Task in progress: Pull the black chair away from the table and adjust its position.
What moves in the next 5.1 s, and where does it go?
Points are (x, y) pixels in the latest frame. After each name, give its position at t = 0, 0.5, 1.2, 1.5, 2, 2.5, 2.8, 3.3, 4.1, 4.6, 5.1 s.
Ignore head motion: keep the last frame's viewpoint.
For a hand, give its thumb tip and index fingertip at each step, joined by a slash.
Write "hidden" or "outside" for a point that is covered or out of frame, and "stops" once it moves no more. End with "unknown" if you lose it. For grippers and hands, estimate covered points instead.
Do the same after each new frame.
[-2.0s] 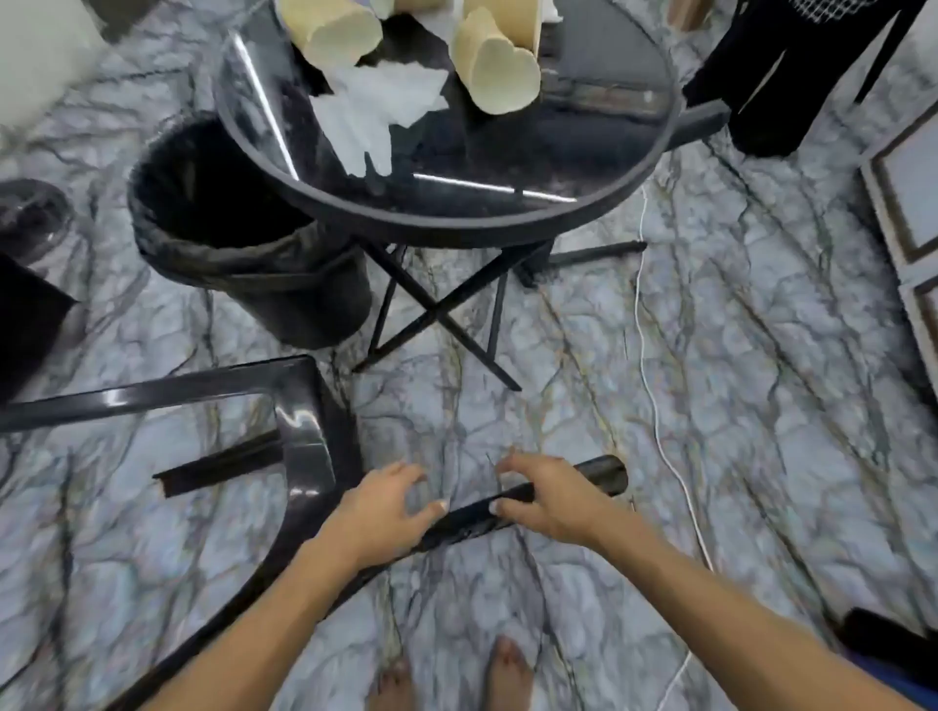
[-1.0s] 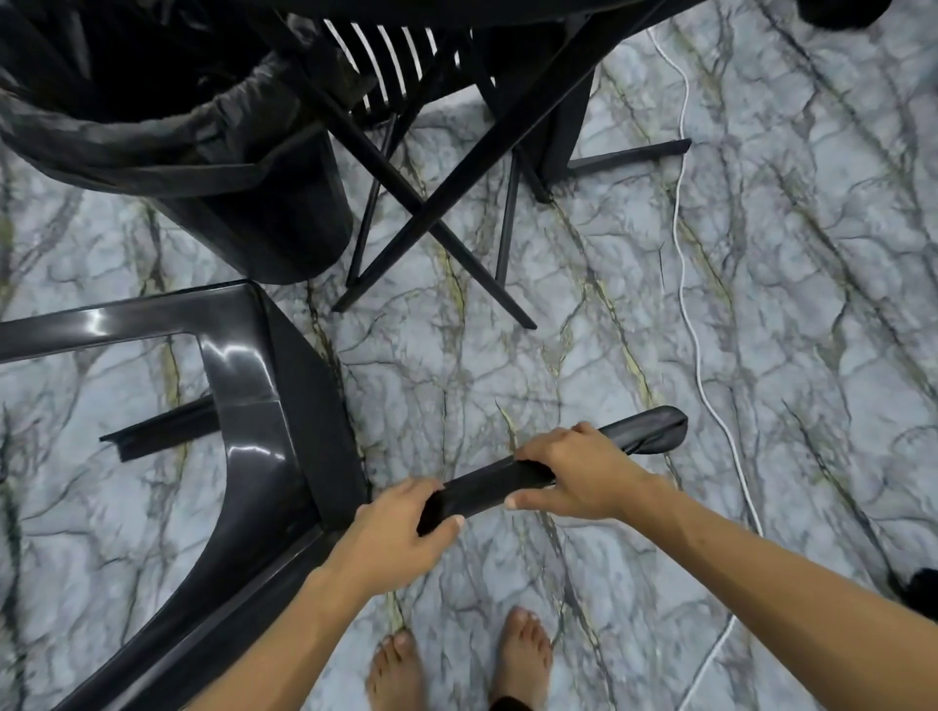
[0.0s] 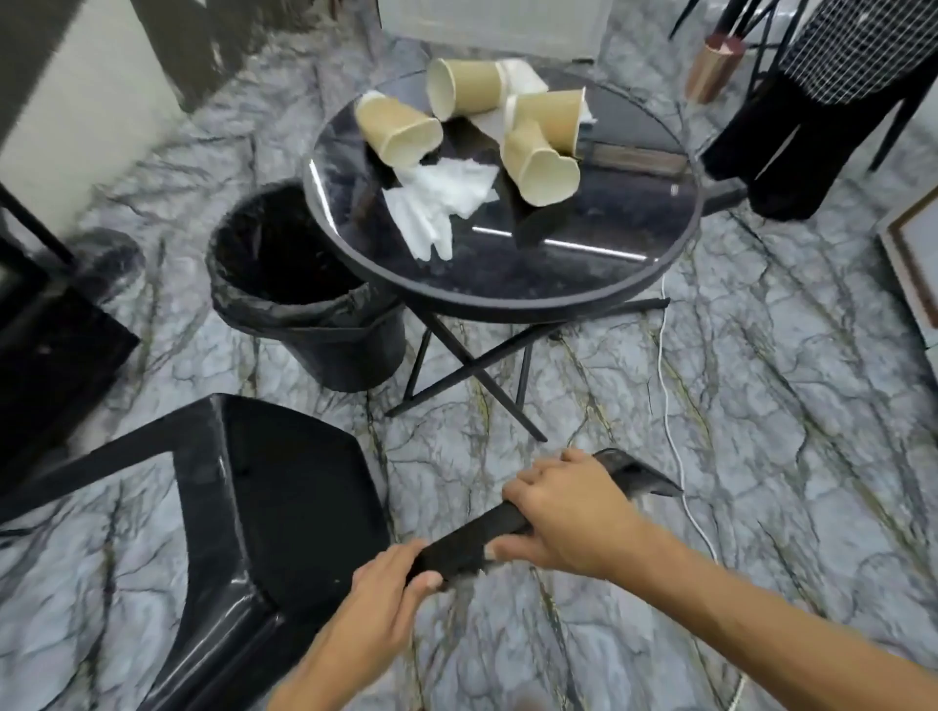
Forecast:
black plastic chair: (300, 564) (199, 634) outside outside hidden hidden hidden outside outside outside outside
left hand: (436, 568)/(445, 556) (352, 639)/(364, 621) outside outside unknown
right hand: (492, 552)/(531, 518) (454, 588)/(504, 524) outside outside unknown

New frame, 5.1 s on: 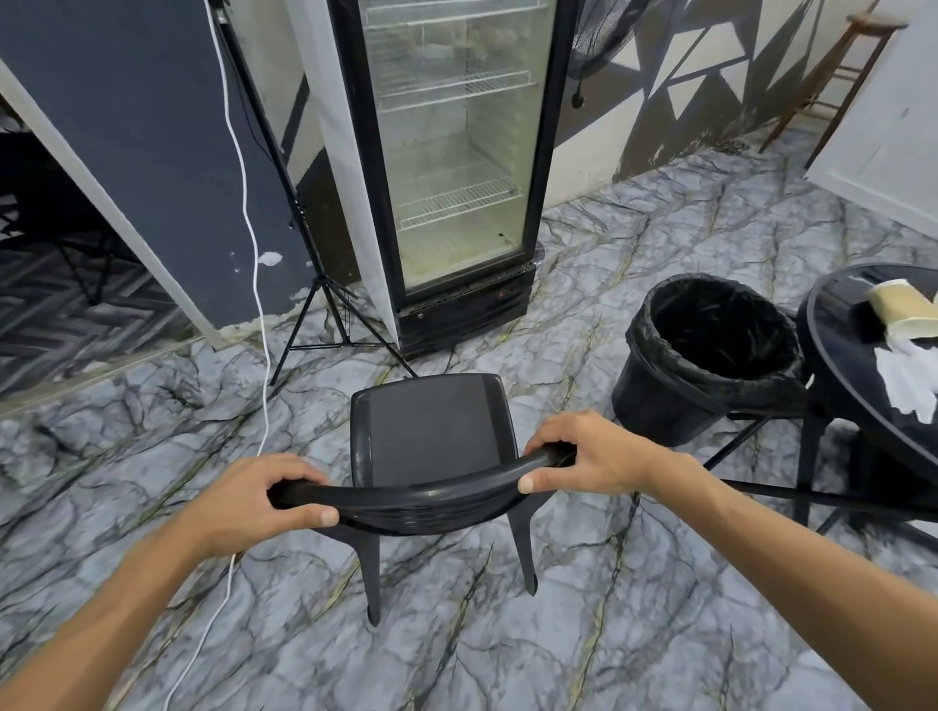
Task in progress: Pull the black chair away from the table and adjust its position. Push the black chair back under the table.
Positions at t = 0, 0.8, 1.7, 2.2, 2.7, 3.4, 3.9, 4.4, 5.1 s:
black plastic chair: (432, 472) (458, 461) (829, 505) outside outside (927, 567) (937, 598) outside (726, 562)
left hand: (334, 512)/(333, 495) (352, 492)/(332, 467) (755, 425)/(692, 397) outside/(858, 428) (927, 463)/(856, 428) (826, 484)/(779, 454) (826, 504)/(784, 478) (857, 506)/(805, 492) outside
right hand: (522, 480)/(525, 463) (563, 464)/(576, 451) outside outside outside outside outside outside outside

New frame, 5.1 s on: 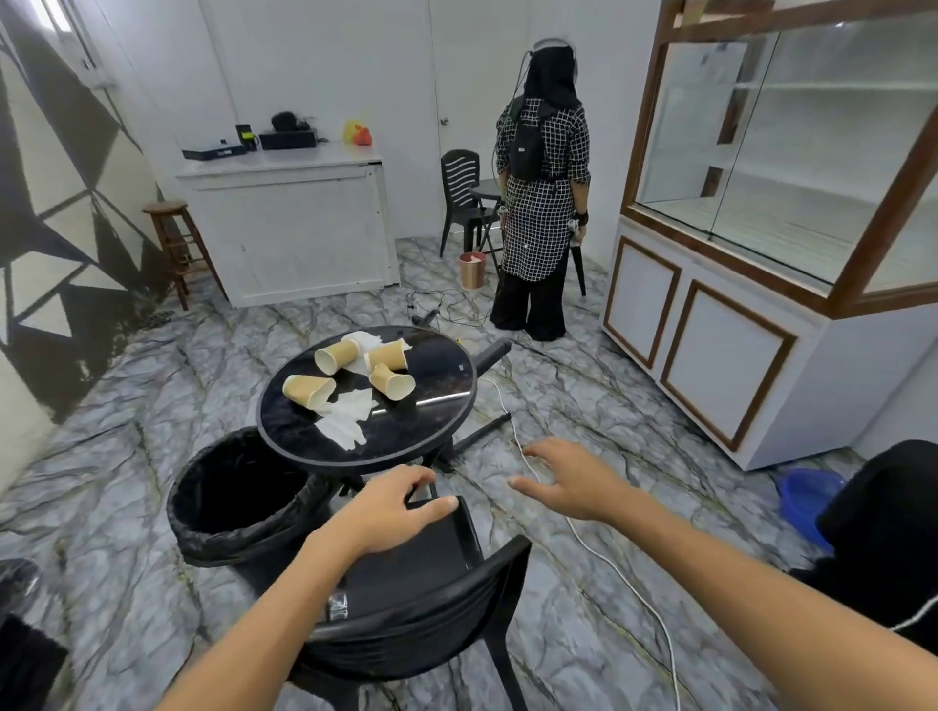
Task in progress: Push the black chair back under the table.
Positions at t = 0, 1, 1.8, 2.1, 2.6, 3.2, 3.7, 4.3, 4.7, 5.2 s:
left hand: (456, 498)/(438, 474) (608, 379)/(574, 378) (584, 290)/(561, 297) (585, 268)/(562, 275) (556, 251)/(538, 256) (527, 215)/(508, 229) (516, 202)/(494, 216) (470, 205)/(452, 213) (439, 203)/(423, 213) (405, 202)/(391, 209)
right hand: (510, 476)/(521, 452) (629, 377)/(629, 369) (599, 291)/(601, 291) (599, 269)/(600, 270) (572, 247)/(574, 247) (533, 223)/(530, 221) (516, 208)/(512, 208) (472, 202)/(467, 202) (439, 199)/(432, 200) (404, 198)/(398, 200)

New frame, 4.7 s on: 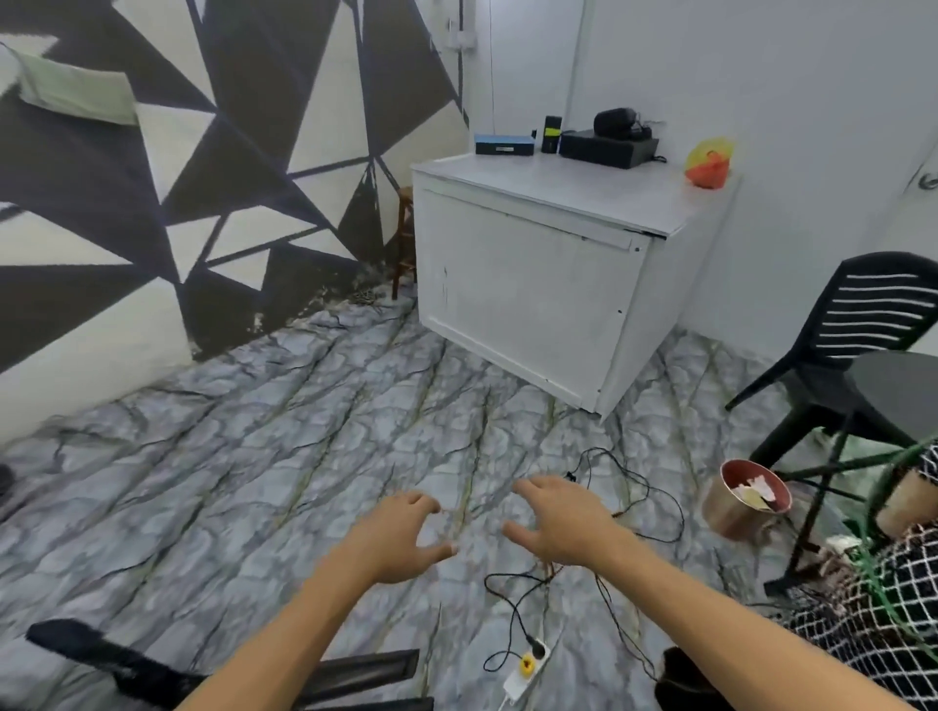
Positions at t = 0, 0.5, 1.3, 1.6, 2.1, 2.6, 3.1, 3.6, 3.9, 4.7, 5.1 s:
black plastic chair: (169, 685) (169, 685) (169, 685) (169, 685) (169, 685) (169, 685) (169, 685) (169, 685) (169, 685) outside outside
left hand: (465, 544)/(438, 509) (438, 436)/(412, 423) (335, 366)/(311, 366) (276, 351)/(255, 355) (217, 340)/(190, 349) (188, 365)/(155, 387) (97, 481)/(64, 515) (82, 603)/(58, 639) (136, 641)/(130, 677) (152, 669)/(139, 693) (129, 662)/(123, 685)
right hand: (498, 520)/(513, 482) (463, 416)/(471, 399) (355, 345)/(358, 335) (297, 328)/(298, 318) (233, 314)/(227, 311) (187, 331)/(173, 331) (87, 441)/(72, 446) (72, 570)/(63, 585) (119, 628)/(111, 653) (117, 657)/(114, 675) (91, 648)/(90, 659)

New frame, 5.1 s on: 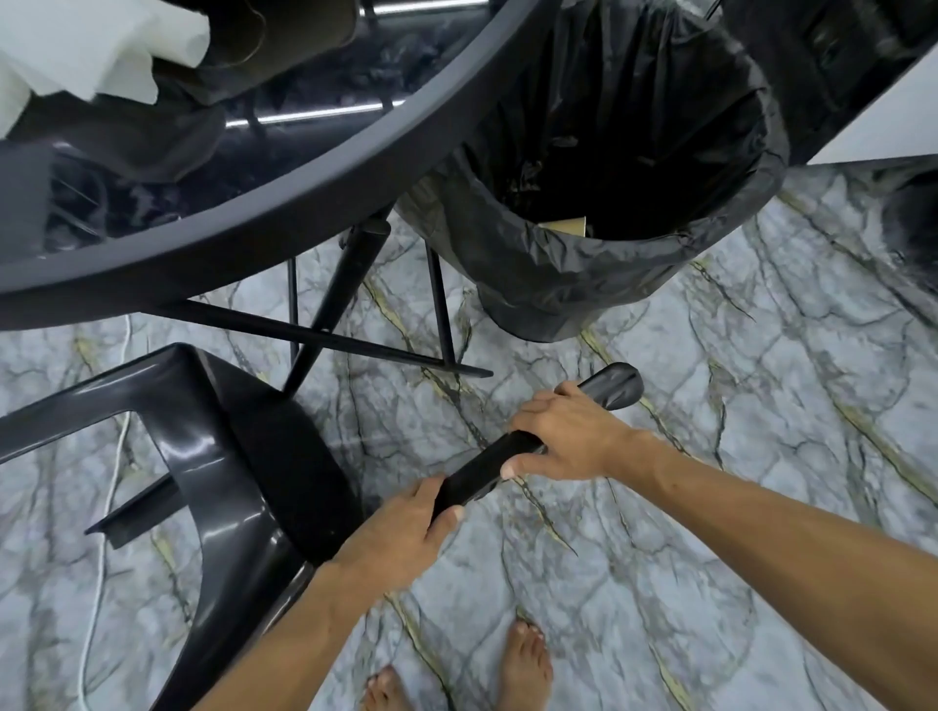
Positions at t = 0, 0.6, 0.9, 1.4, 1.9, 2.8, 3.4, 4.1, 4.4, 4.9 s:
black plastic chair: (286, 520) (195, 578) (75, 707) hidden hidden hidden hidden hidden hidden hidden
left hand: (459, 502)/(450, 474) (454, 547)/(466, 532) (388, 677)/(410, 607) outside unknown
right hand: (504, 467)/(522, 440) (517, 500)/(549, 448) (562, 586)/(583, 473) unknown

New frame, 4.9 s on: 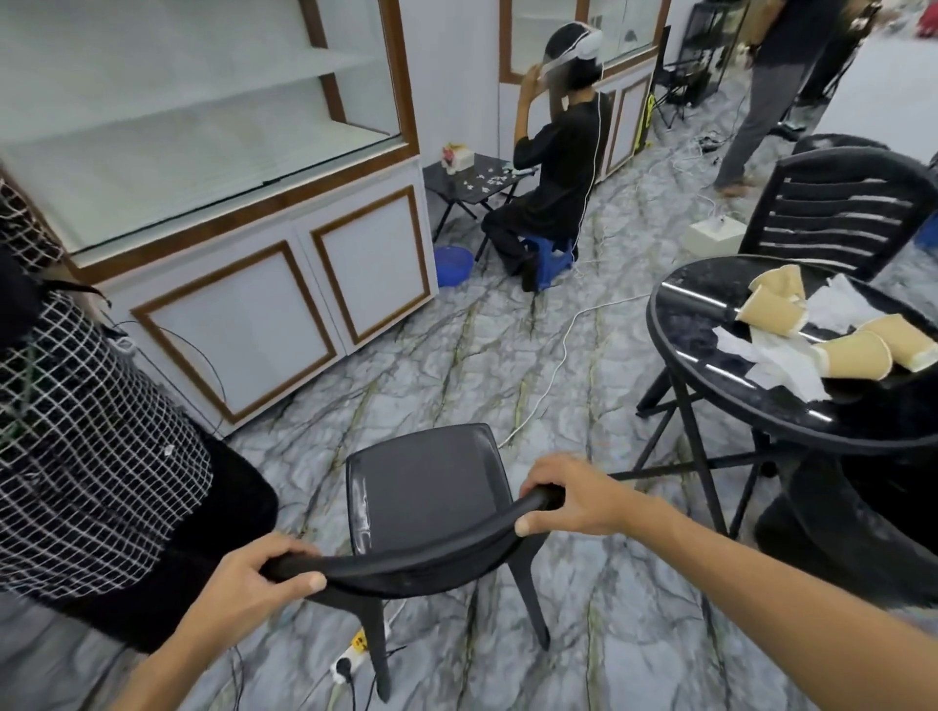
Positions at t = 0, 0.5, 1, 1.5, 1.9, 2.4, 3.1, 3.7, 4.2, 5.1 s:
black plastic chair: (435, 535) (421, 530) (417, 508) (500, 463) (646, 454) (794, 474) (769, 456) (752, 550) (743, 627) (721, 626)
left hand: (319, 578)/(320, 554) (318, 583)/(319, 554) (328, 556)/(321, 536) (429, 452)/(416, 434) (566, 414)/(548, 402) (721, 390)/(689, 388) (716, 384)/(687, 386) (676, 470)/(654, 460) (634, 548)/(614, 522) (625, 556)/(629, 537)
right hand: (514, 525)/(524, 507) (510, 519)/(524, 503) (515, 504)/(526, 483) (612, 455)/(621, 450) (779, 448)/(792, 462) outside outside (932, 612)/(934, 617) outside outside

